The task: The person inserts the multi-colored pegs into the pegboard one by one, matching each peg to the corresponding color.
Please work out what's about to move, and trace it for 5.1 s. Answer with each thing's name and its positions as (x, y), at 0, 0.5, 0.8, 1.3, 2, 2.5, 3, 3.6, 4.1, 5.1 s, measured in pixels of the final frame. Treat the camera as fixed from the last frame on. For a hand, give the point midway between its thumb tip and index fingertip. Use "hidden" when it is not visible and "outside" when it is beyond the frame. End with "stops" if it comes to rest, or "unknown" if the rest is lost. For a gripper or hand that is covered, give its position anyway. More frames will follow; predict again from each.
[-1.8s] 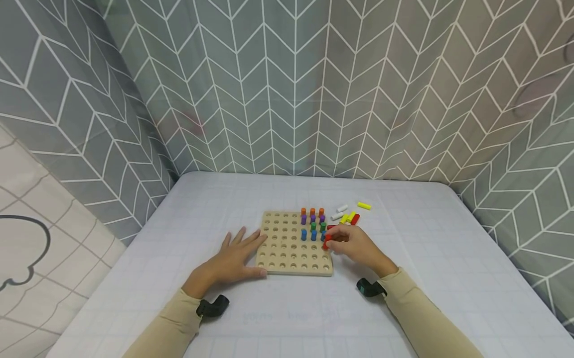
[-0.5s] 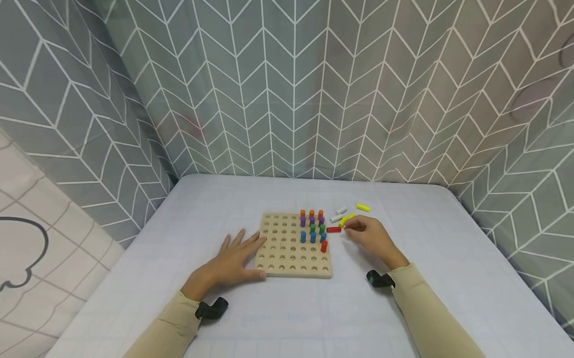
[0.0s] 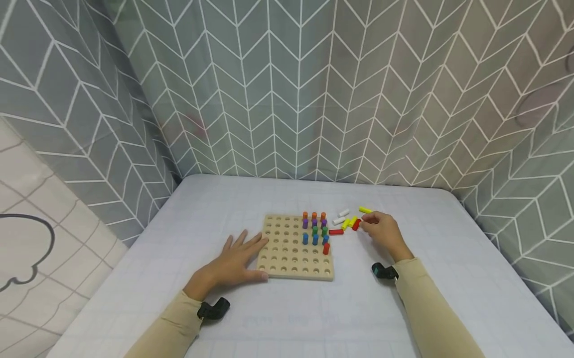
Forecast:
red peg: (356, 225) (356, 224) (357, 223) (356, 223) (348, 225) (336, 227) (330, 229) (321, 237) (317, 244) (316, 247)
right hand: (362, 222) (357, 223) (357, 224) (356, 223) (345, 226) (335, 227) (328, 230) (319, 237) (315, 244) (313, 248)

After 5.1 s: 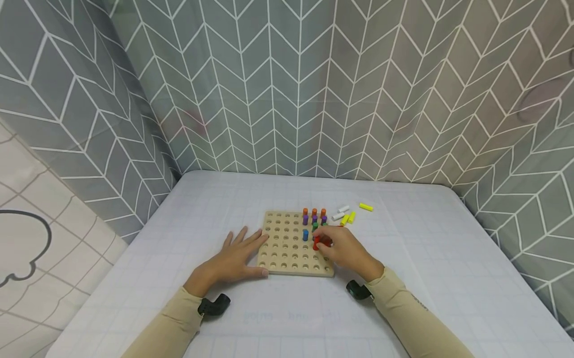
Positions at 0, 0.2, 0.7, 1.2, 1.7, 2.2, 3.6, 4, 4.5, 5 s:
red peg: (334, 228) (334, 228) (334, 228) (334, 228) (334, 228) (334, 229) (333, 226) (331, 225) (324, 225) (317, 227)
right hand: (313, 244) (314, 243) (336, 224) (347, 217) (335, 226) (332, 231) (331, 224) (329, 222) (322, 220) (313, 225)

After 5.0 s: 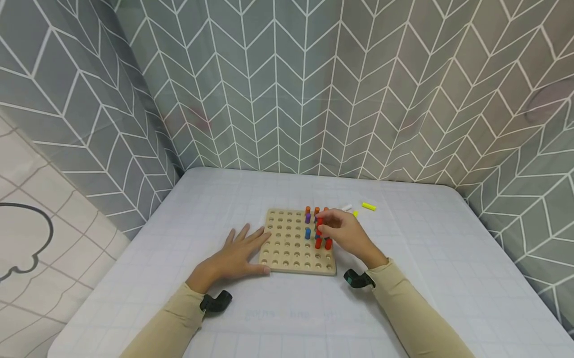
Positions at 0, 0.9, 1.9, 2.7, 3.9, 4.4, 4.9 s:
red peg: (320, 226) (308, 237) (308, 241) stops
right hand: (316, 224) (306, 238) (305, 243) (329, 220) (367, 204) (370, 209) (367, 210)

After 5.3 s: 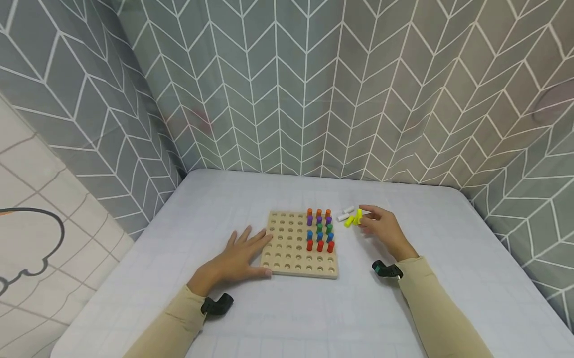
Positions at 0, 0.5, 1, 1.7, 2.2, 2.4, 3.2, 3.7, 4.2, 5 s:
yellow peg: (359, 216) (349, 222) (339, 236) (338, 246) (336, 248) (334, 251) (333, 254) stops
right hand: (361, 214) (350, 222) (337, 235) (335, 248) (333, 251) (331, 252) (330, 255) (330, 255) (334, 251) (360, 221)

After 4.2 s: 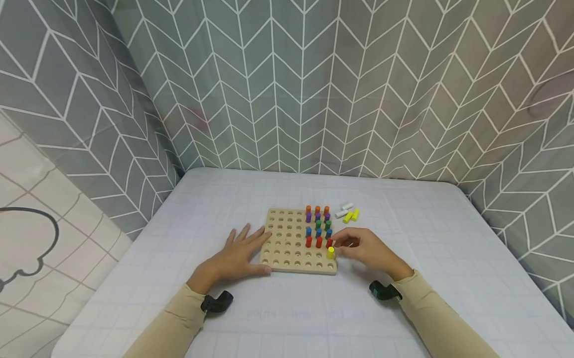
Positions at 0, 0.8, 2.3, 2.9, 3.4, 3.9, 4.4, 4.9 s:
yellow peg: (355, 215) (355, 215) (355, 214) (355, 214) (353, 214) (354, 214) (348, 215) (341, 224)
right hand: (332, 248) (358, 217) (354, 215) (355, 215) (354, 215) (355, 215) (348, 215) (340, 222)

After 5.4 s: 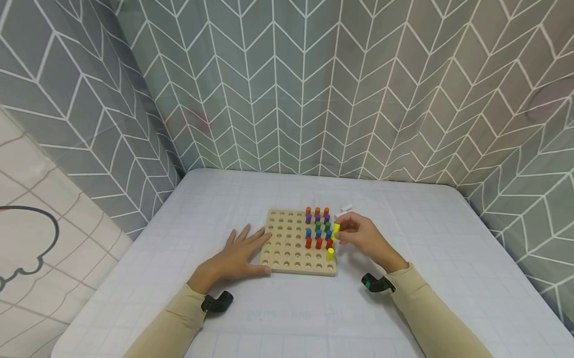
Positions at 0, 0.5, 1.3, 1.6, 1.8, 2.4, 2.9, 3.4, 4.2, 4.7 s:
yellow peg: (335, 232) (328, 235) (319, 247) (318, 251) stops
right hand: (334, 231) (327, 235) (318, 247) (317, 251) (316, 252) (318, 254) (318, 253) (326, 239) (345, 215) (352, 215)

